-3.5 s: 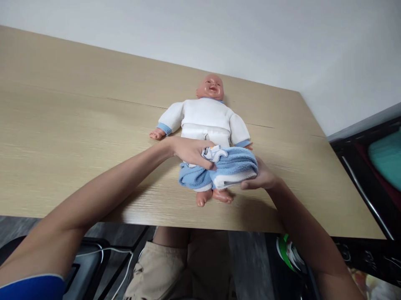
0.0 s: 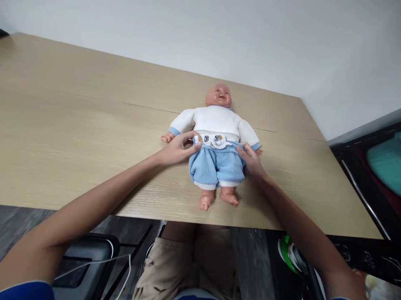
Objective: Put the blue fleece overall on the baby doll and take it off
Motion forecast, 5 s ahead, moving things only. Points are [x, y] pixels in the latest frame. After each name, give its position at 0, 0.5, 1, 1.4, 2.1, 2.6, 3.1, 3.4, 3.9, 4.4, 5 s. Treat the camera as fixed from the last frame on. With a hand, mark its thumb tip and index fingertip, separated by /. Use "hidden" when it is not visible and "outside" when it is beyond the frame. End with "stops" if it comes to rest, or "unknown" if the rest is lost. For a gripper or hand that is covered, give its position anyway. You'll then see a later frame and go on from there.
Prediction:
blue fleece overall: [216, 161] [214, 163] [214, 161] [217, 151] [214, 153] [210, 152] [212, 152] [211, 151] [211, 150] [209, 151] [209, 152]
left hand: [206, 145]/[203, 146] [201, 158]/[200, 152] [200, 144]/[197, 145] [212, 129]/[205, 131] [198, 147]/[194, 139] [194, 131]/[191, 133] [199, 124]/[195, 131] [198, 125]/[194, 130] [193, 140]/[190, 135] [192, 130]/[191, 129] [195, 125]/[189, 130]
right hand: [236, 146]/[237, 150] [235, 150]/[232, 151] [237, 148]/[236, 150] [234, 134]/[238, 136] [235, 142]/[237, 146] [236, 141]/[238, 145] [232, 130]/[233, 137] [238, 129]/[232, 132] [234, 140]/[233, 139] unknown

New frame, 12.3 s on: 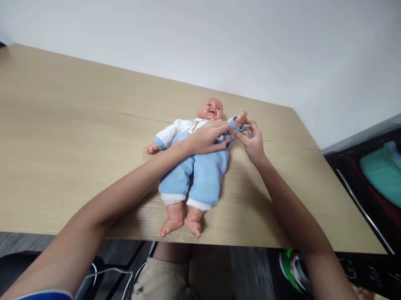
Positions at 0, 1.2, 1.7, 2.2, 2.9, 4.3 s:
left hand: [228, 142]/[232, 139] [221, 131]/[218, 132] [216, 125]/[216, 123] [214, 127]/[216, 124] [224, 131]/[223, 128] [230, 144]/[231, 137]

